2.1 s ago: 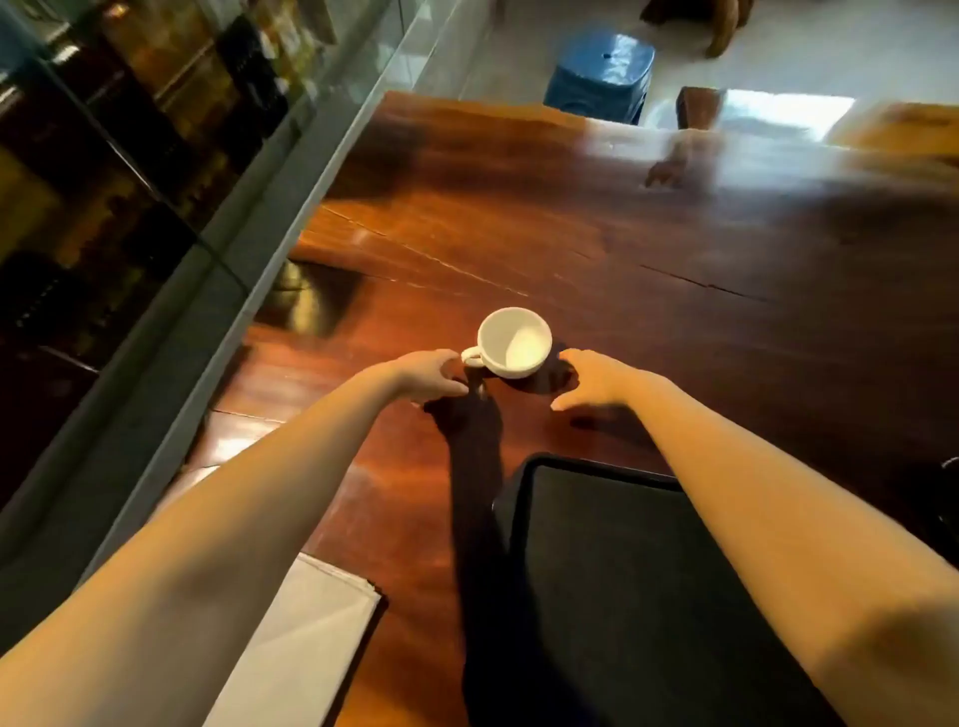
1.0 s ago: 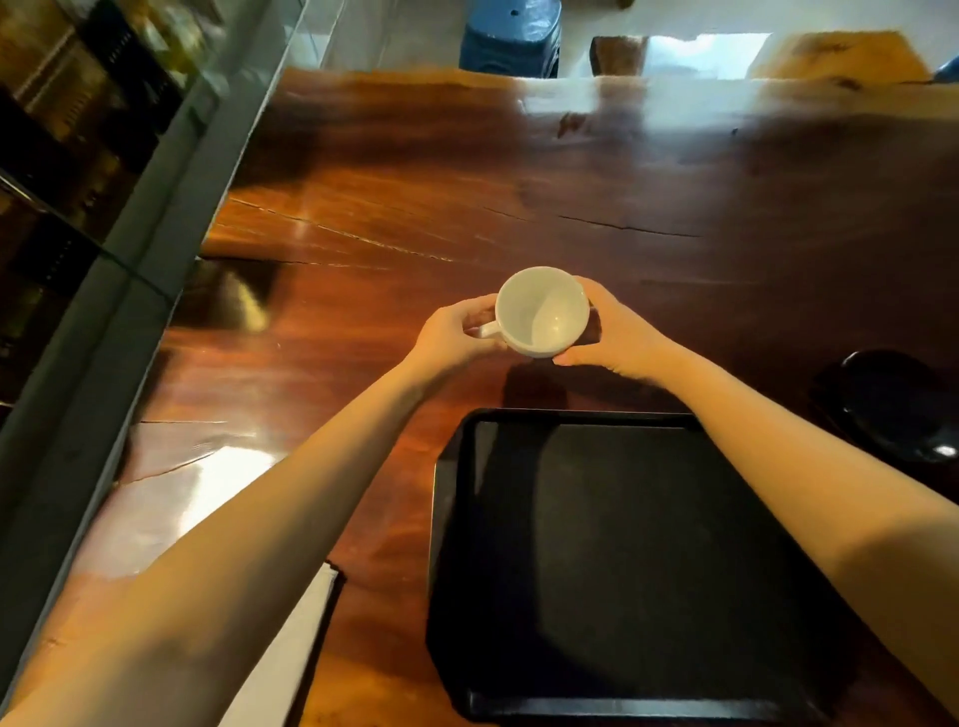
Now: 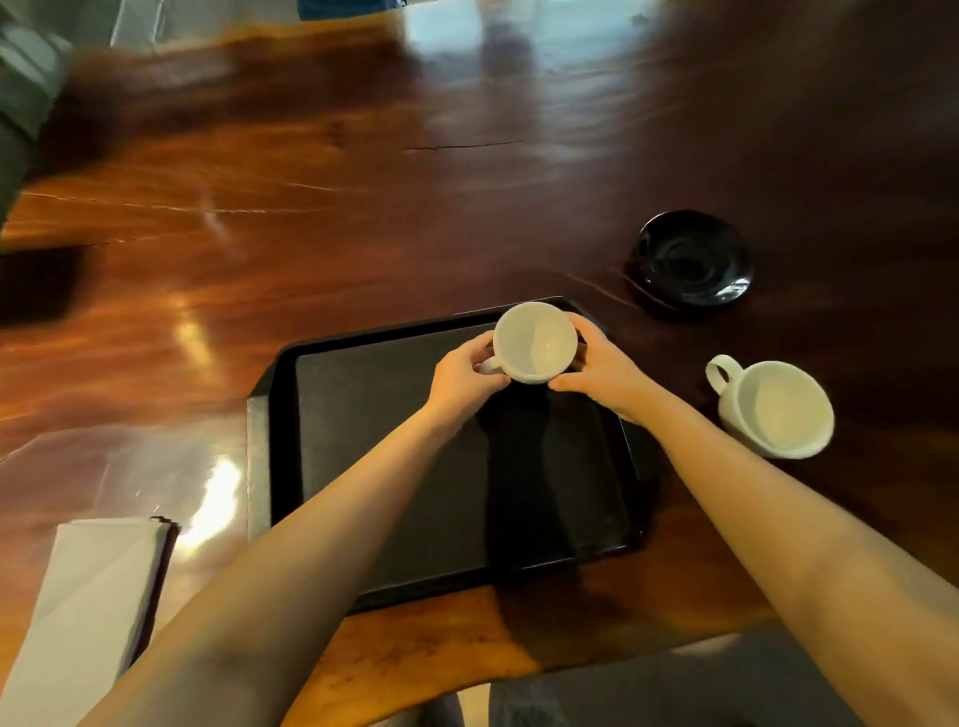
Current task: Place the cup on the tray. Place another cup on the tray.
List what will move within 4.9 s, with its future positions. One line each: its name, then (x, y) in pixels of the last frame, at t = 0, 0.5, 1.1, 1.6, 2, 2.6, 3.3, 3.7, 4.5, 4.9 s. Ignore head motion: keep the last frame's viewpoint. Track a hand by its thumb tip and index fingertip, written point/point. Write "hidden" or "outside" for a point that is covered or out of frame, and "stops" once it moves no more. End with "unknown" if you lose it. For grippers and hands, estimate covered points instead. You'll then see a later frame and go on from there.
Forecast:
large white cup: (779, 409) (779, 409) (779, 409) (779, 409) (779, 409) (779, 409) (775, 401) (767, 325) (443, 312) (363, 367)
left hand: (511, 378)/(504, 330) (516, 378)/(488, 334) (555, 257)/(555, 257) (657, 205)/(649, 207) (671, 231)/(649, 227) (712, 389)/(730, 368) (722, 383)/(715, 371) (704, 339)/(695, 323) (408, 346)/(391, 339) (339, 394)/(322, 388)
right hand: (549, 388)/(551, 319) (574, 381)/(572, 322) (701, 315)/(694, 295) (819, 253)/(805, 241) (810, 245)/(792, 233) (810, 375)/(752, 349) (823, 429)/(747, 364) (812, 359)/(740, 290) (494, 350)/(433, 271) (405, 404)/(377, 335)

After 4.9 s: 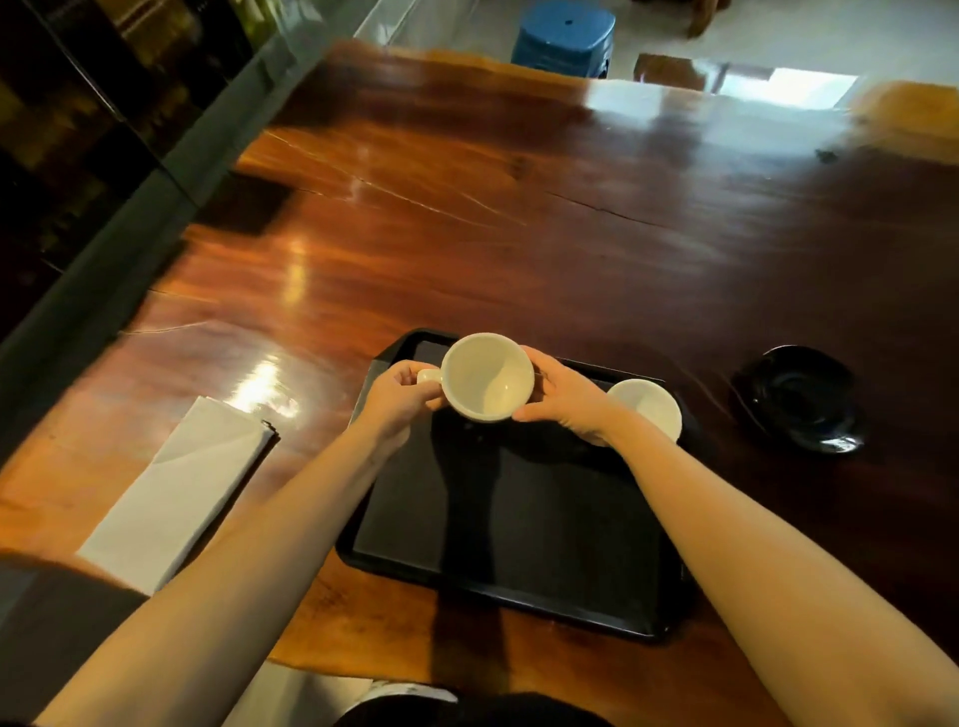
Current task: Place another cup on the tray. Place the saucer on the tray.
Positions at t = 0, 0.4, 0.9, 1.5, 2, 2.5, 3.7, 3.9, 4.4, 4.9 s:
black saucer: (805, 399) (805, 399) (805, 399) (805, 399) (805, 399) (807, 392) (827, 371) (820, 352) (629, 378) (462, 492)
left hand: (453, 389)/(444, 379) (447, 394)/(441, 382) (429, 390)/(431, 369) (626, 302)/(614, 300) (813, 325)/(775, 325) (789, 359)/(761, 360) (776, 355)/(770, 340) (759, 341)/(755, 319) (561, 359)/(569, 338) (407, 475)/(414, 456)
right hand: (507, 422)/(502, 354) (501, 421)/(493, 358) (511, 414)/(508, 367) (719, 368)/(705, 350) (925, 385)/(907, 359) (866, 402)/(859, 368) (901, 374)/(876, 362) (894, 350)/(869, 338) (707, 369)/(687, 357) (529, 484)/(515, 467)

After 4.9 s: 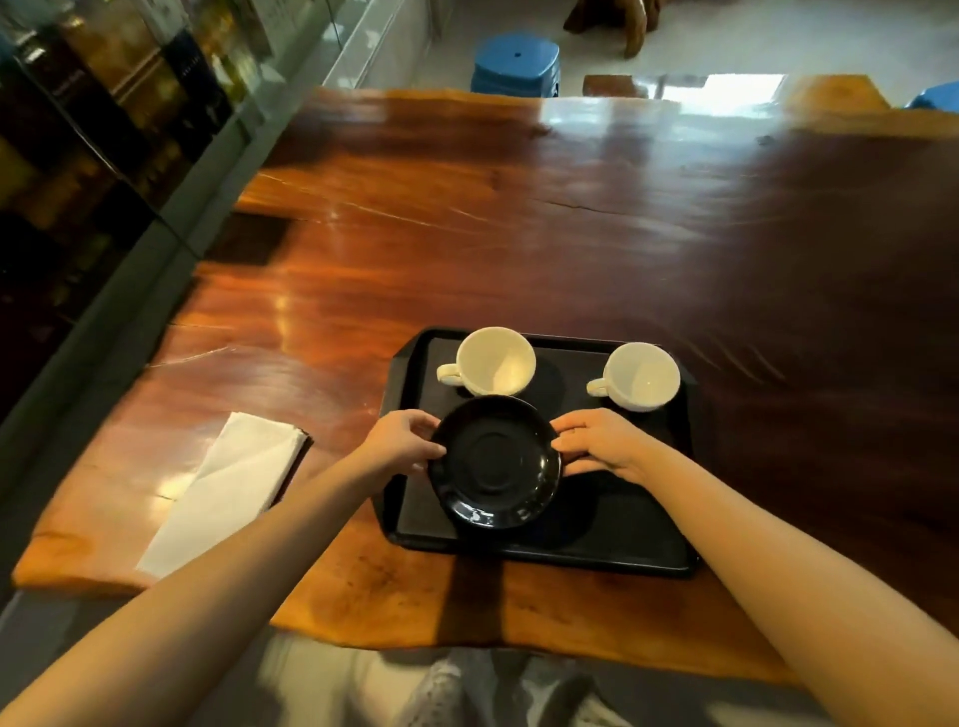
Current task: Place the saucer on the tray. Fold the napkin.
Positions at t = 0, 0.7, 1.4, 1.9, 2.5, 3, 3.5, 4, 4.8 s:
black saucer: (494, 460) (488, 476) (476, 493) stops
white napkin: (225, 492) (225, 492) (225, 492) (240, 493) (243, 498) (243, 451) (230, 461) (227, 455) (204, 443)
left hand: (441, 453)/(445, 436) (447, 448)/(435, 436) (235, 488)/(249, 484) (195, 531)/(173, 518) (206, 526)/(171, 512) (217, 444)/(186, 427) (175, 481)/(117, 474) (151, 479)/(141, 478) (112, 454)/(112, 447)
right hand: (555, 444)/(539, 432) (541, 459)/(539, 435) (367, 446)/(387, 438) (189, 509)/(174, 481) (215, 470)/(203, 434) (212, 425)/(208, 393) (216, 428)/(208, 395) (213, 430)/(209, 392) (189, 474)/(182, 433)

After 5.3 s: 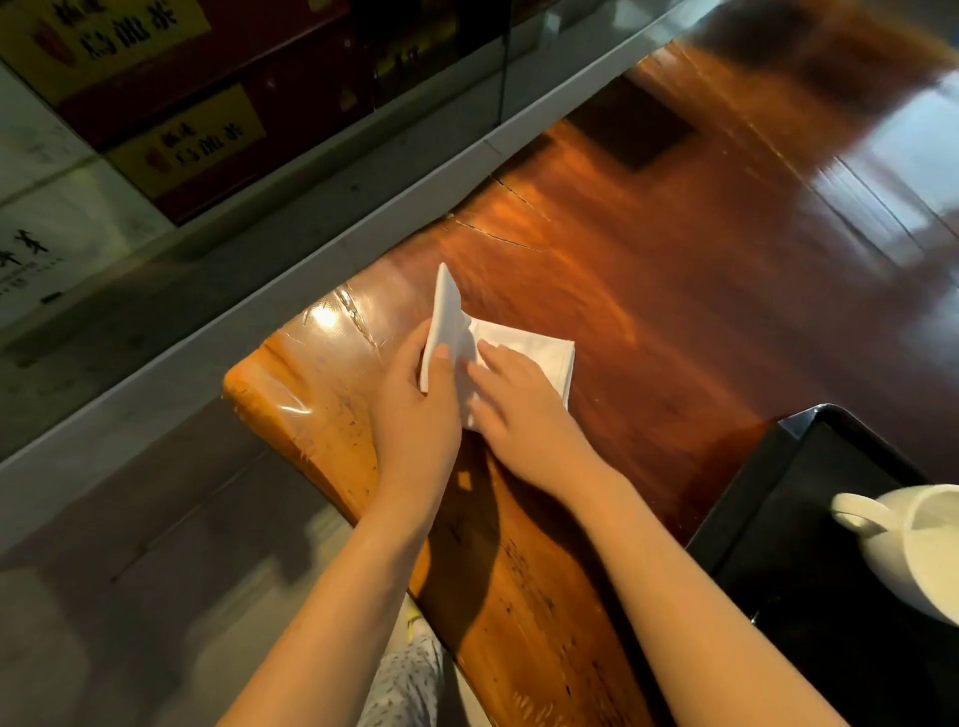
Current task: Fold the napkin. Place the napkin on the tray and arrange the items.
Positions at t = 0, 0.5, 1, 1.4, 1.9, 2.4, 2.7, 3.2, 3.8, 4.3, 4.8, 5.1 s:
white napkin: (487, 357) (508, 374) (512, 376) (508, 363) (525, 375) (525, 379) (527, 380) (516, 387) (525, 380) (544, 416) (544, 430) (671, 475)
left hand: (442, 334)/(452, 307) (556, 418)/(548, 363) (565, 432)/(551, 378) (509, 454)/(520, 389) (511, 352)/(489, 307) (508, 362)/(493, 313) (513, 367)/(499, 311) (539, 329)/(505, 339) (525, 323)/(537, 325) (512, 342)/(511, 354) (510, 362)/(515, 388) (647, 385)/(626, 396)
right hand: (469, 393)/(465, 352) (586, 351)/(565, 325) (577, 342)/(563, 340) (588, 341)/(572, 335) (519, 383)/(519, 317) (513, 421)/(532, 325) (511, 428)/(531, 327) (511, 436)/(538, 330) (579, 325)/(568, 352) (589, 359)/(581, 376) (610, 372)/(598, 394) (776, 433)/(739, 445)

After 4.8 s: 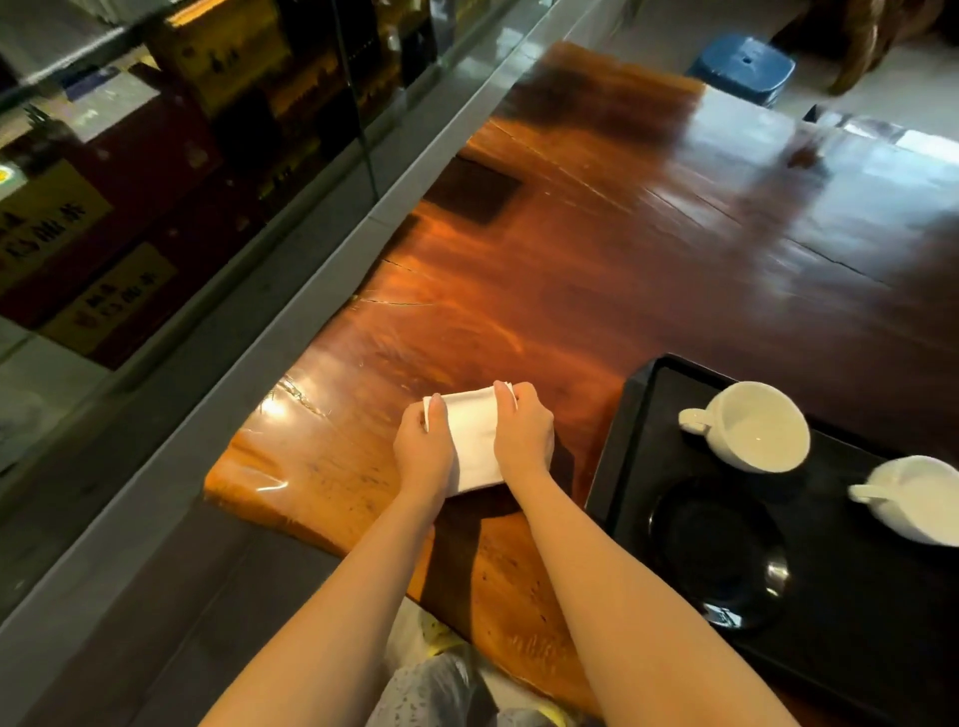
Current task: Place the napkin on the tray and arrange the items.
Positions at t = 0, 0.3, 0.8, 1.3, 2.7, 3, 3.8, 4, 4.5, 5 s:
small white cup: (917, 499) (917, 499) (917, 499) (917, 499) (917, 499) (917, 497) (900, 490) stops
white napkin: (472, 438) (561, 438) (862, 576) (915, 645) (888, 618) (888, 618) (888, 618) (880, 610) (871, 606) (862, 602)
left hand: (431, 396)/(443, 413) (523, 382)/(519, 394) (840, 502)/(813, 515) (898, 590)/(863, 556) (881, 549)/(875, 489) (876, 525)/(861, 468) (872, 575)/(870, 510) (852, 653)/(868, 586) (842, 644)/(857, 582) (813, 659)/(840, 596)
right hand: (505, 380)/(505, 399) (614, 387)/(602, 403) outside/(916, 549) outside (940, 578)/outside (903, 537)/outside (904, 575)/(958, 534) (862, 661)/(932, 594) (857, 657)/(920, 597) (868, 651)/(922, 581)

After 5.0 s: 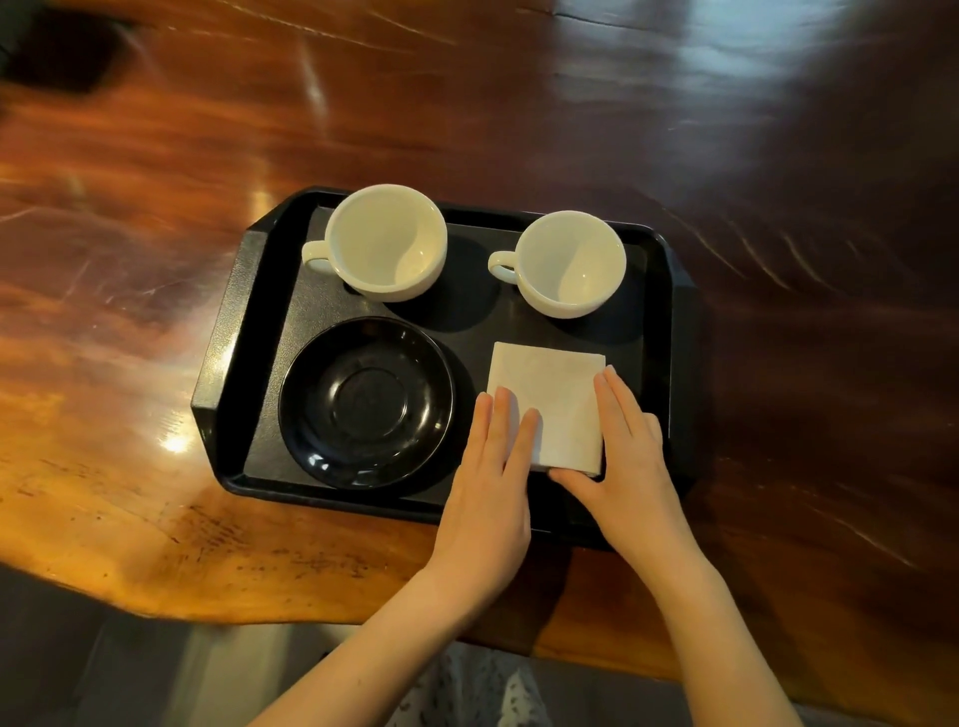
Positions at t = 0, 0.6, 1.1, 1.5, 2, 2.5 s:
left hand: (513, 483)/(526, 407) (307, 399)/(291, 336) (295, 390)/(303, 344) (322, 267)/(314, 215) (328, 259)/(323, 214) (289, 370)/(310, 329)
right hand: (547, 458)/(599, 362) (467, 445)/(478, 396) (447, 386)/(462, 346) (381, 300)/(446, 242) (384, 292)/(435, 238) (457, 379)/(465, 364)

